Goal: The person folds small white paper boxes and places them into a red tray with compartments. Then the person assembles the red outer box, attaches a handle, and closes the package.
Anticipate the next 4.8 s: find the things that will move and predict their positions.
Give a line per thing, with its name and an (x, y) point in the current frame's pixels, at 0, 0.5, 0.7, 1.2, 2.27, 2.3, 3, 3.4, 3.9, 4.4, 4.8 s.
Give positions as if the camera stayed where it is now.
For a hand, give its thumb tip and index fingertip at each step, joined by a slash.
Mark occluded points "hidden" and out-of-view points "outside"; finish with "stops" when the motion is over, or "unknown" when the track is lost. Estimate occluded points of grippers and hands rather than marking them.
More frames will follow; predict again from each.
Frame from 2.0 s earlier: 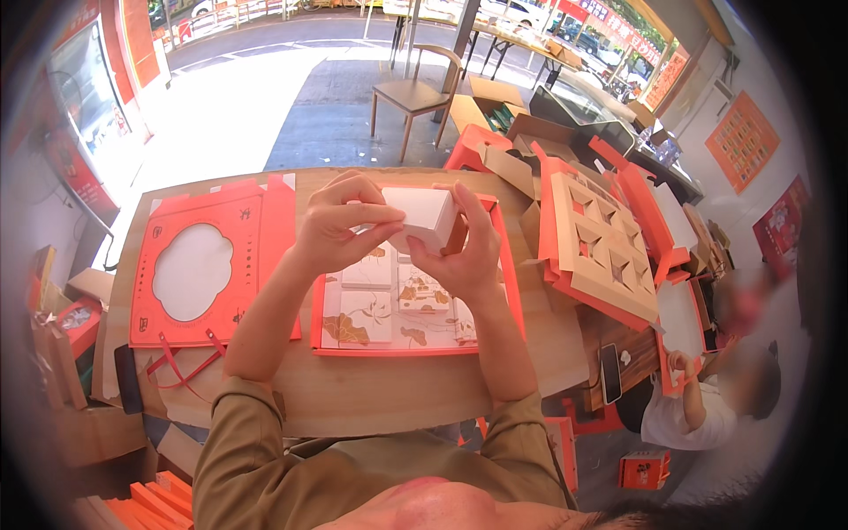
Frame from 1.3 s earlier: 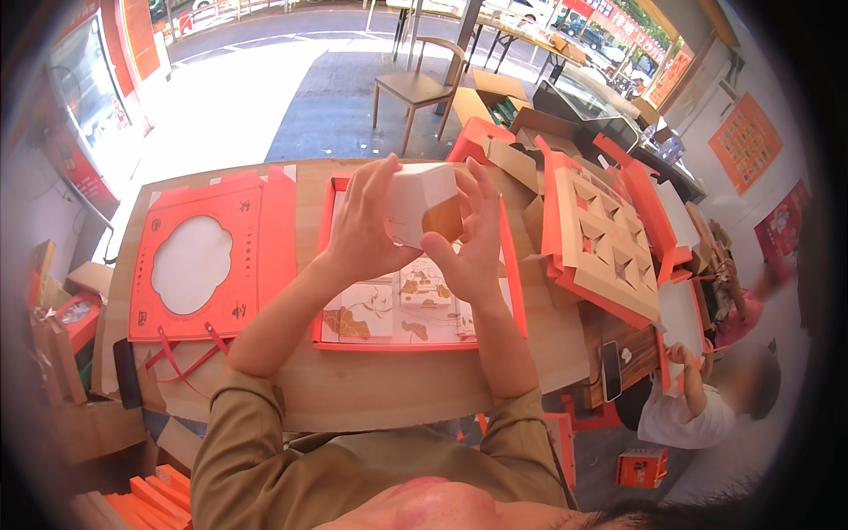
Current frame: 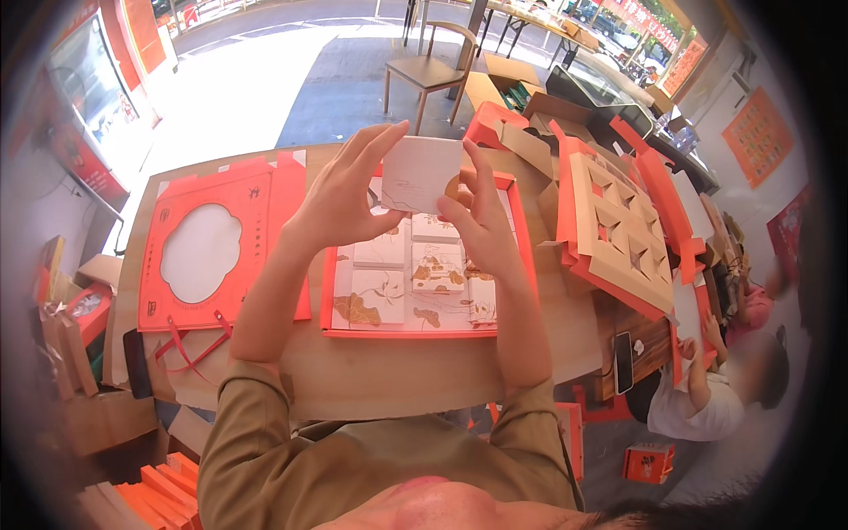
small white paper box: (423, 175) (381, 185) (382, 186) (382, 188) (382, 195) (383, 195) (383, 192) (383, 191) (384, 194) (372, 227) (357, 266)
left hand: (400, 206)/(403, 121) (366, 208)/(385, 170) (365, 208)/(384, 172) (371, 208)/(386, 174) (356, 211)/(379, 164) (355, 212)/(379, 166) (352, 210)/(381, 180) (355, 209)/(379, 180) (372, 200)/(379, 185) (403, 207)/(412, 196) (401, 241)/(418, 222)
right hand: (440, 200)/(467, 143) (443, 200)/(470, 142) (442, 201)/(466, 143) (434, 205)/(455, 148) (425, 214)/(434, 165) (420, 224)/(426, 175) (385, 297)/(378, 259) (386, 297)/(378, 257) (387, 297)/(378, 257) (391, 294)/(382, 253) (394, 292)/(383, 247)

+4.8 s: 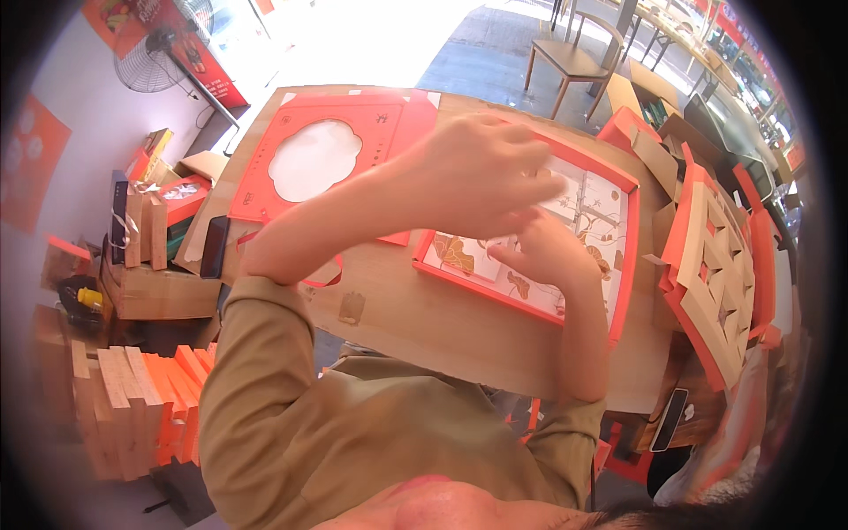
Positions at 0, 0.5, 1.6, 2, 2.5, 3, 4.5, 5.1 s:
red outer box with window and ribbon handles: (331, 159) (344, 154) (260, 268) (373, 384) (371, 404) (364, 433) (352, 453) (356, 457)
left hand: (519, 195)/(540, 180) (275, 171)/(250, 154) (178, 299)/(164, 274) (271, 347)/(257, 297) (243, 352)/(242, 293) (214, 413)/(244, 369) (235, 443)/(230, 427) (237, 452)/(237, 425)
right hand: (495, 250)/(498, 203) (482, 282)/(478, 268) (357, 394)/(441, 346) (447, 461)/(532, 447) (482, 511)/(525, 456) (495, 516)/(542, 468) outside/(481, 523) outside/(494, 518)

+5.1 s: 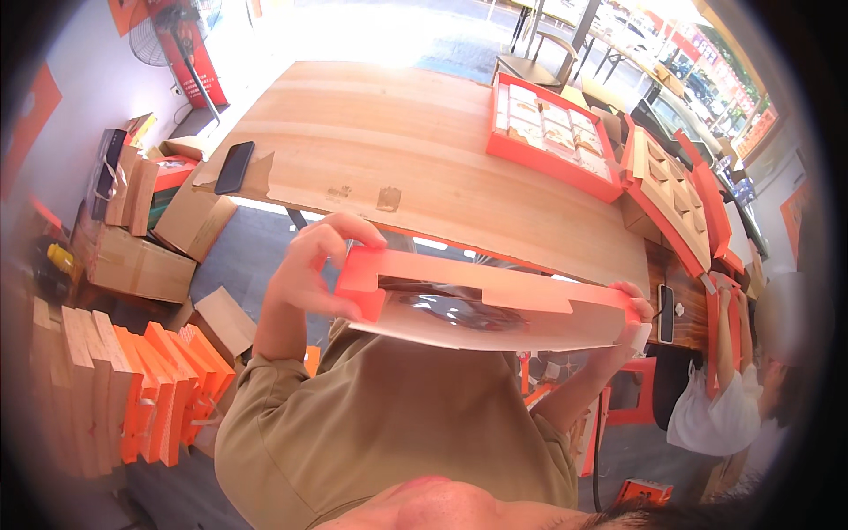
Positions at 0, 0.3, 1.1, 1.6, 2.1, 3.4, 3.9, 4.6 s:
red outer box with window and ribbon handles: (490, 302) (492, 285) (504, 288) (515, 293) (503, 294) (486, 303) stops
left hand: (358, 318)/(366, 267) (357, 282)/(363, 256) (324, 270)/(360, 244) (349, 266)/(358, 245) (350, 271)/(356, 241) (358, 299)/(369, 270) (368, 297)/(371, 272) (361, 277)/(365, 263)
right hand: (635, 325)/(629, 303) (637, 313)/(628, 295) (624, 318)/(619, 307) (615, 310)/(626, 289) (608, 317)/(631, 288) (614, 329)/(603, 312) (597, 331)/(595, 331) (612, 340)/(606, 331)

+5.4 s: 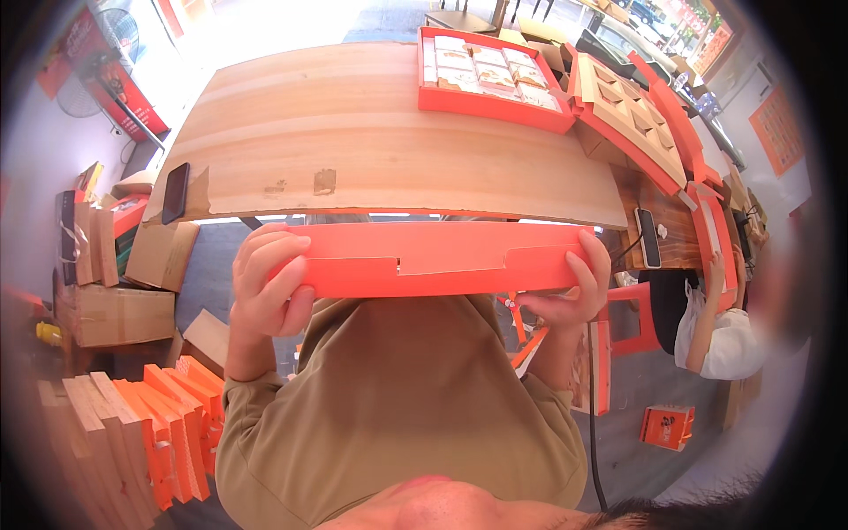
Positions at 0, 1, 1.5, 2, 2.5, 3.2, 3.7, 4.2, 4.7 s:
red outer box with window and ribbon handles: (437, 260) (440, 257) (440, 256) (441, 260) (441, 259) (452, 241) (452, 236) (429, 220) (423, 142)
left hand: (320, 292)/(312, 253) (353, 294)/(331, 264) (345, 291)/(325, 266) (348, 294)/(325, 268) (347, 297)/(324, 267) (427, 279)/(466, 197) (392, 282)/(446, 191) (300, 252)/(299, 167) (311, 75)/(322, 73)
right hand: (509, 299)/(568, 248) (501, 286)/(538, 255) (501, 286)/(538, 261) (497, 286)/(501, 272) (489, 282)/(485, 266) (465, 268)/(507, 245) (492, 261)/(537, 239) (522, 247)/(529, 213) (547, 153)/(535, 130)

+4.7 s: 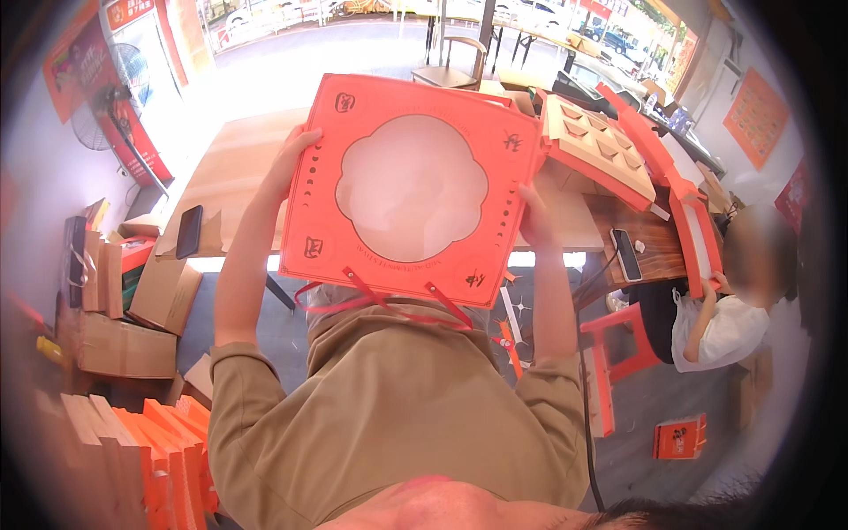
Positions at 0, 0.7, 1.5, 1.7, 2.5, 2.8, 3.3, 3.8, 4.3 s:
small white paper box: (434, 103) (434, 103) (404, 112) (371, 149) (361, 193) (374, 222) (373, 271) (333, 279) (244, 298)
red compartment tray: (488, 98) (488, 98) (446, 128) (421, 155) (406, 184) (404, 192) (400, 220) (373, 221) (276, 232)
red outer box with window and ribbon handles: (411, 189) (397, 215) (607, 222) (609, 223) (550, 164) (555, 167) (526, 168) (492, 147) (466, 164)
left hand: (316, 132)/(324, 130) (310, 161)/(333, 161) (420, 186)/(418, 170) (421, 247)/(432, 217) (325, 183)/(331, 186) (339, 231)/(342, 230) (356, 309)/(353, 277) (314, 317)/(317, 287) (232, 343)/(231, 317)
right hand: (518, 189)/(508, 171) (492, 266)/(488, 242) (616, 311)/(607, 291) (609, 309)/(600, 287) (566, 258)/(552, 231) (570, 236)/(555, 214) (575, 240)/(558, 219) (557, 208)/(539, 196) (522, 193)/(532, 187)

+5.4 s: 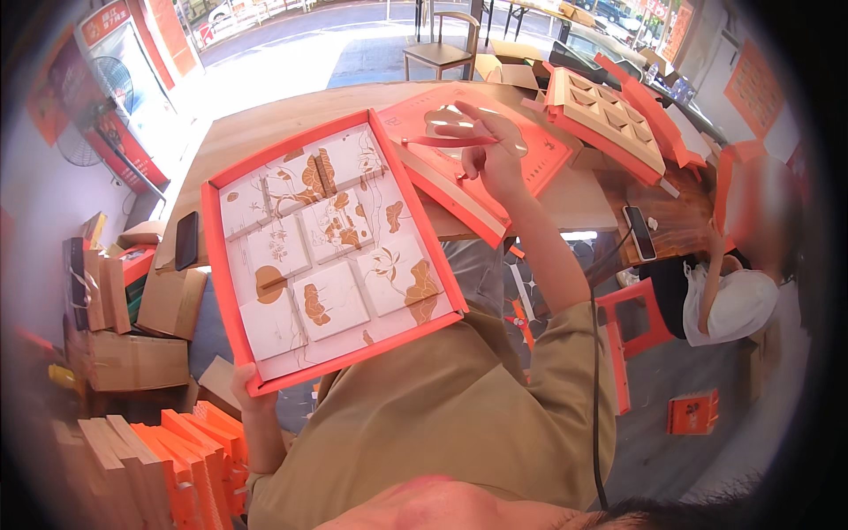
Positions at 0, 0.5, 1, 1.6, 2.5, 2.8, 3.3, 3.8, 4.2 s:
small white paper box: (272, 322) (276, 311) (283, 293) (288, 292) (288, 294) (286, 293) (307, 293) (317, 307) (304, 309)
red compartment tray: (326, 241) (327, 248) (332, 243) (332, 242) (328, 242) (324, 246) (320, 251) (325, 263) (330, 256)
red outer box with window and ribbon handles: (474, 148) (453, 146) (446, 193) (444, 179) (447, 179) (447, 181) (448, 178) (457, 180) (470, 180)
left hand: (247, 366)/(254, 329) (246, 353)/(255, 315) (254, 326)/(257, 293) (264, 326)/(258, 290) (262, 324)/(253, 292) (257, 324)/(251, 291) (278, 343)/(267, 295) (263, 326)/(248, 279) (262, 327)/(253, 280)
right hand: (477, 121)/(455, 106) (468, 114)/(441, 110) (401, 199)/(377, 198) (454, 279)/(456, 244) (443, 273)/(450, 253) (438, 272)/(445, 250) (423, 274)/(429, 252) (431, 287)/(446, 269) (560, 191)/(575, 180)

